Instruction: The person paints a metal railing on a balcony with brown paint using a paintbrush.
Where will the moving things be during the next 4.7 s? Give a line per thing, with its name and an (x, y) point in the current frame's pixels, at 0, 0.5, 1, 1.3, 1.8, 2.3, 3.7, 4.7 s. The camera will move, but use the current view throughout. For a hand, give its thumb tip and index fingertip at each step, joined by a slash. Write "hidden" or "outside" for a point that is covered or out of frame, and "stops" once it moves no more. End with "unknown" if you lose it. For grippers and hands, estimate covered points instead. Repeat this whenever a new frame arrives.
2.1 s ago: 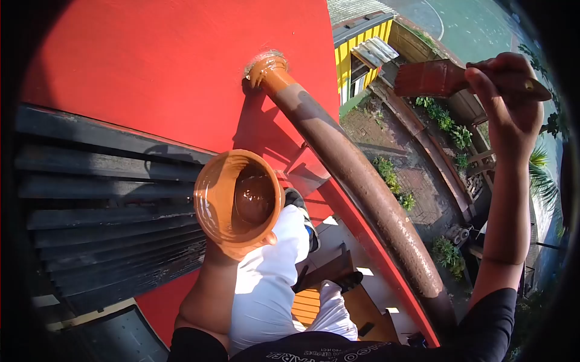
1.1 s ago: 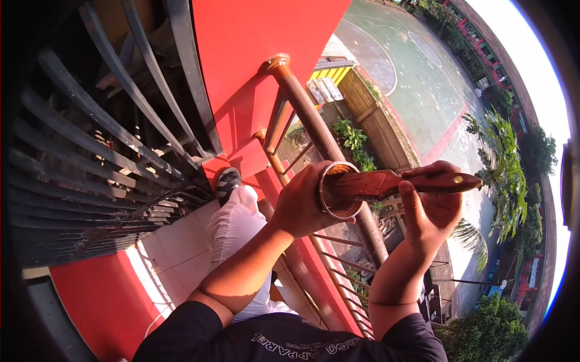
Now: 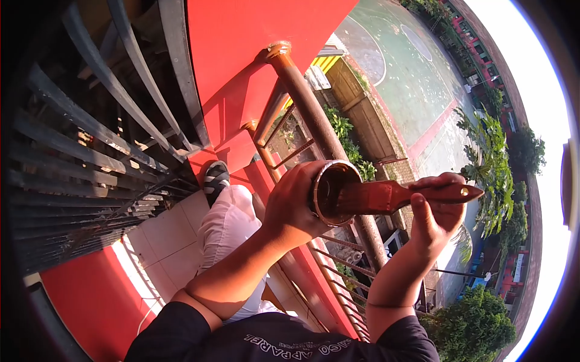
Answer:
plastic cup of brown paint: (333, 193) (321, 180) (294, 168) (217, 155) (192, 159) (180, 161) (185, 167) (185, 170)
wooden-handled paintbrush: (406, 195) (411, 184) (392, 160) (368, 163) (281, 150) (278, 134) (269, 138) (269, 143)
left hand: (349, 215)/(331, 165) (334, 197)/(311, 152) (319, 191)/(290, 147) (260, 175)/(230, 130) (224, 173)/(181, 135) (209, 178)/(173, 140) (206, 182)/(167, 144) (208, 193)/(169, 148)
right hand: (415, 197)/(438, 179) (429, 182)/(448, 166) (420, 160)/(417, 156) (394, 180)/(401, 179) (274, 155)/(291, 166) (269, 136)/(284, 149) (263, 142)/(272, 150) (264, 145)/(273, 150)

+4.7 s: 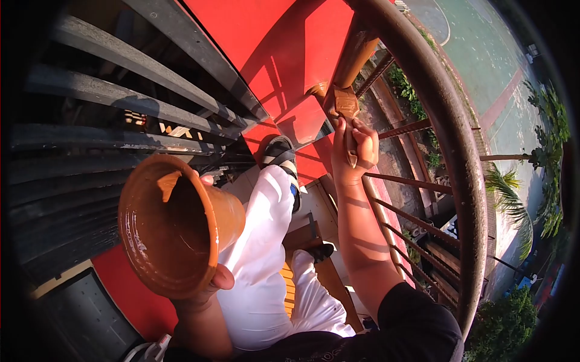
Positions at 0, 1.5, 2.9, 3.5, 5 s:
plastic cup of brown paint: (179, 224) (174, 224) (187, 228) outside outside
wooden-handled paintbrush: (348, 119) (362, 109) (433, 259) hidden hidden
left hand: (223, 286)/(158, 170) (216, 284)/(156, 173) (267, 290)/(190, 182) outside outside
right hand: (340, 122)/(356, 132) (353, 110)/(372, 128) (423, 279)/(455, 293) unknown

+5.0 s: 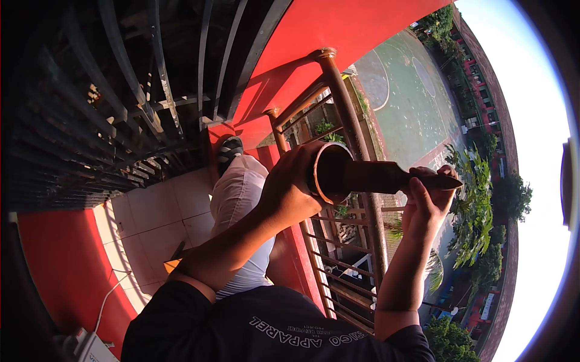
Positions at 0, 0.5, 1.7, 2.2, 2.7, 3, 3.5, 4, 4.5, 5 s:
plastic cup of brown paint: (329, 173) (340, 157) (237, 105) (227, 104) (225, 104) (224, 101) (227, 99) (234, 96) (236, 94) (218, 92)
wooden-handled paintbrush: (399, 178) (407, 171) (315, 69) (305, 81) (298, 89) (300, 89) (308, 75) (368, 70) (373, 61) (291, 89)
left hand: (336, 190)/(329, 147) (357, 185)/(342, 136) (260, 126)/(239, 94) (252, 123)/(235, 93) (248, 122)/(227, 88) (247, 120)/(228, 88) (250, 117)/(233, 85) (257, 115)/(239, 85) (259, 116)/(242, 86) (241, 107)/(222, 80)
right hand: (414, 182)/(440, 166) (426, 177)/(440, 166) (312, 74)/(312, 69) (294, 96)/(291, 93) (280, 103)/(277, 99) (282, 101)/(279, 98) (310, 79)/(303, 72) (375, 67)/(383, 63) (377, 59)/(385, 54) (286, 102)/(281, 95)

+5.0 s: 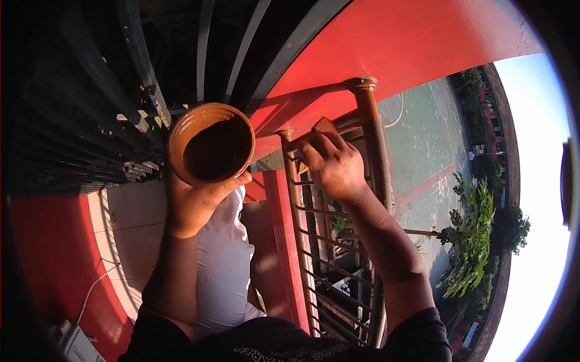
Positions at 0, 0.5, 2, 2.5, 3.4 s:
plastic cup of brown paint: (212, 146) (207, 151) (213, 156) (201, 155) (193, 155)
wooden-handled paintbrush: (319, 138) (380, 95) (305, 127) (300, 135) (286, 131)
left hand: (247, 176)/(220, 126) (244, 181)/(218, 130) (249, 185)/(221, 135) (240, 185)/(212, 134) (229, 183)/(202, 135)
right hand: (310, 155)/(305, 146) (377, 91)/(382, 87) (306, 130)/(300, 122) (284, 143)/(282, 138) (287, 131)/(285, 128)

